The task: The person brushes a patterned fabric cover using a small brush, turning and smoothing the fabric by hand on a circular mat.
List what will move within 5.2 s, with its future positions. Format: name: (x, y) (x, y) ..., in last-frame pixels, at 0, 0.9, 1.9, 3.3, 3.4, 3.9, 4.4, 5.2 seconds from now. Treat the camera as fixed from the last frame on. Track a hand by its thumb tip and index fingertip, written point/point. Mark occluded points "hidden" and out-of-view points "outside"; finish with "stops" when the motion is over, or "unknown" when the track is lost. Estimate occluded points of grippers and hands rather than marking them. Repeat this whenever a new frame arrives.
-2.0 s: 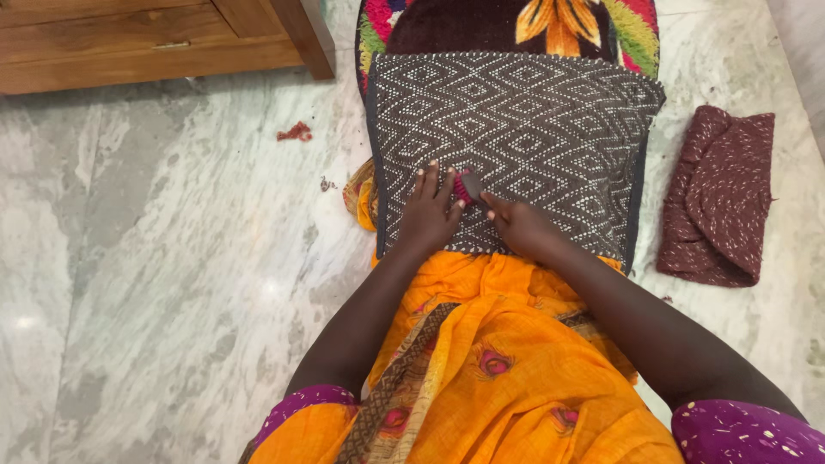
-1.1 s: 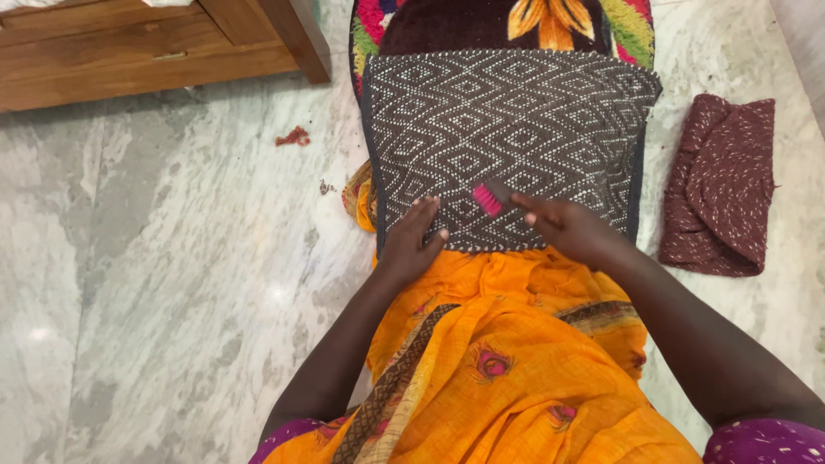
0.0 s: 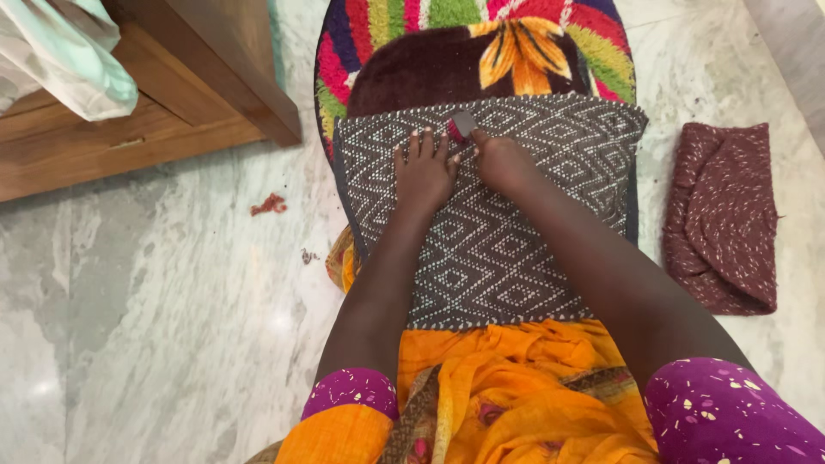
small grey brush with pink bristles: (462, 126) (467, 204) (472, 261) (514, 239) (511, 203) (498, 129) (500, 160) (509, 253)
left hand: (457, 156)/(443, 132) (463, 221)/(448, 191) (470, 287)/(455, 248) (490, 260)/(483, 222) (494, 233)/(487, 196) (492, 164)/(475, 134) (498, 182)/(484, 157) (507, 268)/(490, 233)
right hand: (482, 152)/(475, 131) (486, 232)/(480, 210) (497, 295)/(490, 267) (542, 268)/(530, 239) (542, 232)/(530, 205) (517, 152)/(512, 132) (521, 185)/(516, 165) (534, 282)/(523, 258)

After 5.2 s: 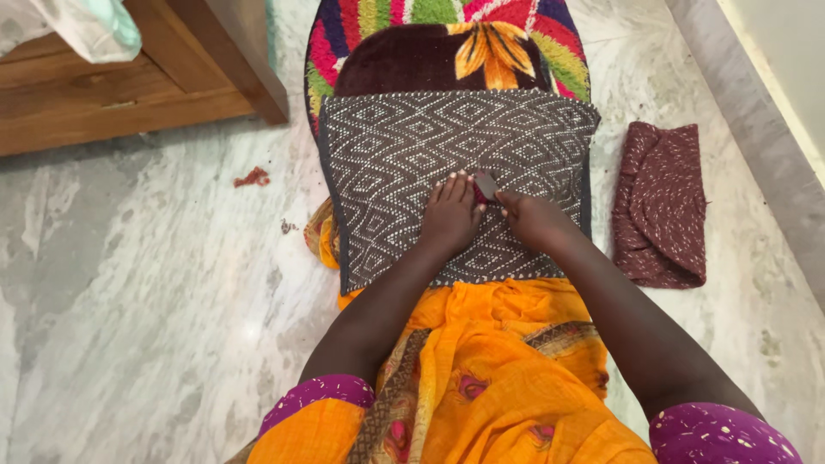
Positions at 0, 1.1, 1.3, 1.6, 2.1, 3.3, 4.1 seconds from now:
small grey brush with pink bristles: (483, 187) (499, 270) (504, 255) (518, 172) (505, 95) (508, 162) (521, 230)
left hand: (482, 205)/(467, 175) (494, 297)/(482, 280) (492, 278)/(481, 267) (494, 217)/(487, 179) (498, 136)/(483, 106) (511, 181)/(492, 152) (522, 254)/(503, 219)
right hand: (505, 211)/(496, 193) (535, 288)/(512, 268) (538, 273)/(518, 252) (545, 205)/(538, 175) (525, 120)/(519, 100) (528, 186)/(522, 169) (546, 261)/(537, 239)

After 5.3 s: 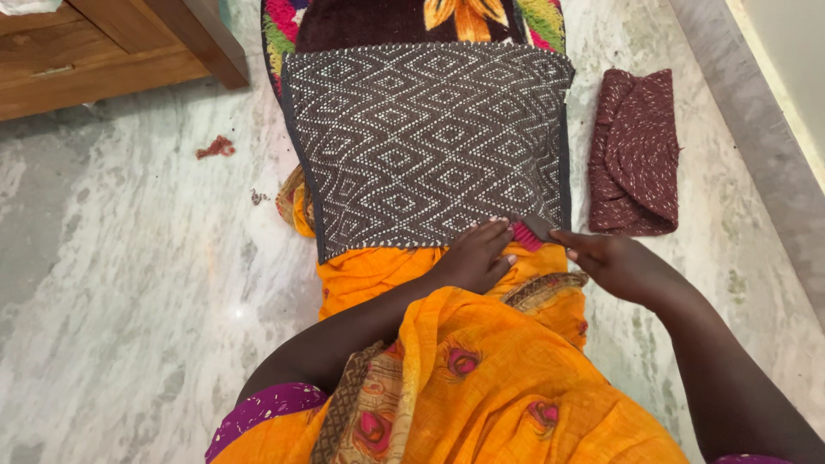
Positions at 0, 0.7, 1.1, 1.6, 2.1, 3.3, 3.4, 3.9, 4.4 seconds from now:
small grey brush with pink bristles: (532, 231) (520, 68) (509, 36) (499, 32) (502, 42) (567, 58) (570, 56) (598, 50) (513, 39)
left hand: (513, 260)/(511, 229) (506, 118)/(498, 85) (502, 78)/(486, 52) (505, 80)/(488, 54) (506, 79)/(472, 52) (504, 80)/(475, 56) stops
right hand: (569, 259)/(554, 233) (537, 93)/(535, 73) (526, 66)/(520, 42) (515, 74)/(506, 36) (527, 86)/(512, 47) (595, 85)/(577, 61) (599, 85)/(579, 62) (613, 76)/(603, 53) (538, 73)/(523, 43)

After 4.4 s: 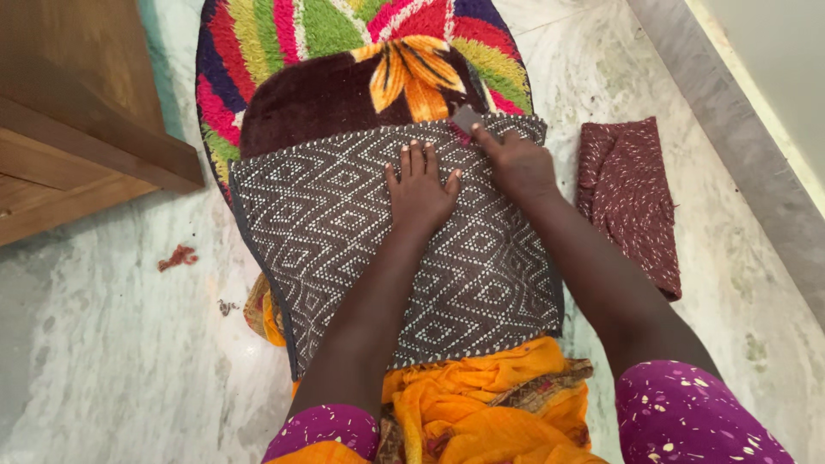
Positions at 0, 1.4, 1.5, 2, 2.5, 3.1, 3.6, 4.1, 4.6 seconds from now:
small grey brush with pink bristles: (464, 122) (517, 124) (548, 126) (522, 120) (577, 132) (481, 137) (488, 185) (512, 205) (496, 194)
left hand: (457, 171)/(426, 143) (457, 172)/(429, 143) (457, 172)/(430, 144) (459, 172)/(430, 142) (458, 172)/(430, 144) (455, 175)/(430, 146) (453, 190)/(433, 159) (470, 235)/(461, 203) (486, 226)/(471, 188)
right hand: (496, 153)/(475, 126) (555, 148)/(532, 130) (582, 151)/(557, 131) (544, 154)/(533, 132) (587, 159)/(583, 140) (509, 161)/(492, 141) (510, 221)/(499, 192) (535, 238)/(521, 211) (533, 235)/(509, 202)

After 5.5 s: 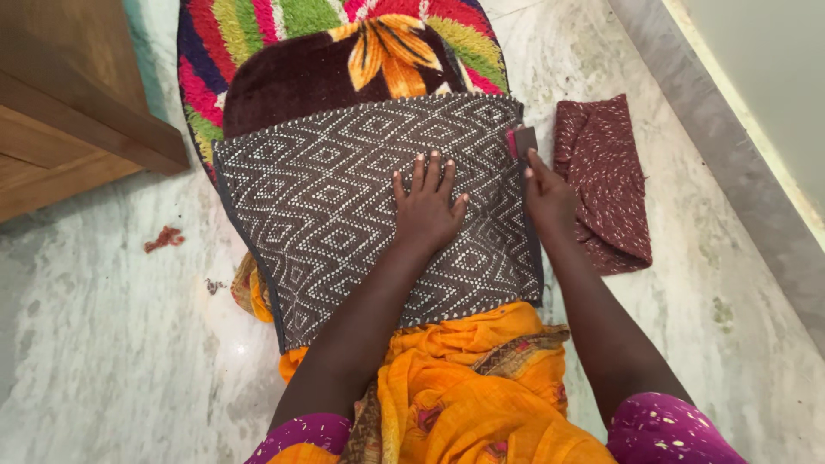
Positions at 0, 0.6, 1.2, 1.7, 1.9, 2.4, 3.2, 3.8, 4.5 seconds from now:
small grey brush with pink bristles: (521, 142) (527, 156) (510, 139) (558, 143) (500, 152) (492, 173) (541, 166) (544, 176) (550, 168)
right hand: (530, 174)/(531, 155) (540, 184)/(533, 165) (519, 166)/(519, 148) (562, 175)/(559, 157) (516, 187)/(516, 167) (514, 201)/(506, 183) (547, 198)/(549, 174) (557, 201)/(552, 184) (559, 191)/(556, 180)

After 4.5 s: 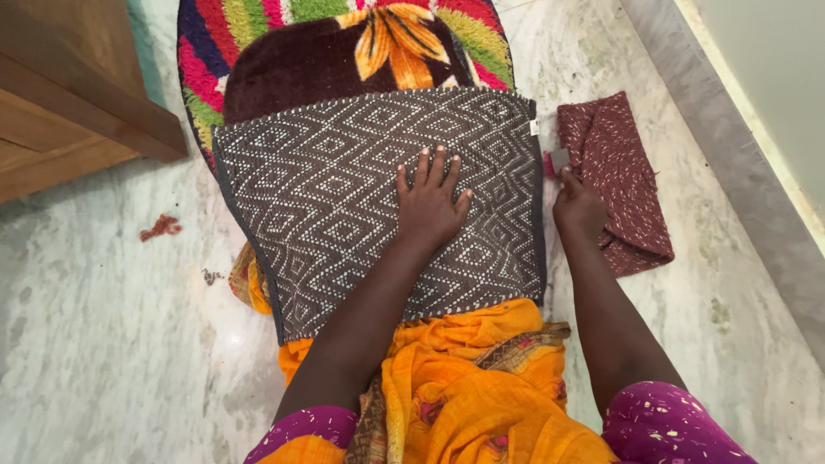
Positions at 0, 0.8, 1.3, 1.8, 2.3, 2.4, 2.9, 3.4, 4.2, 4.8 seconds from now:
small grey brush with pink bristles: (557, 161) (481, 168) (483, 236) (518, 242) (460, 159) (459, 163) (464, 209) (481, 271) (508, 207) (488, 229)
left hand: (466, 191)/(455, 156) (468, 198)/(451, 160) (479, 256)/(464, 210) (488, 297)/(483, 257) (458, 217)/(437, 178) (456, 214)/(436, 179) (460, 234)/(443, 200) (472, 279)/(456, 236) (487, 301)/(473, 254) (487, 254)/(473, 212)
right hand: (564, 185)/(562, 174) (498, 190)/(494, 173) (506, 262)/(496, 242) (559, 261)/(546, 243) (483, 180)/(476, 158) (480, 183)/(472, 163) (490, 233)/(482, 210) (507, 302)/(497, 275) (530, 234)/(529, 208) (507, 258)/(501, 234)

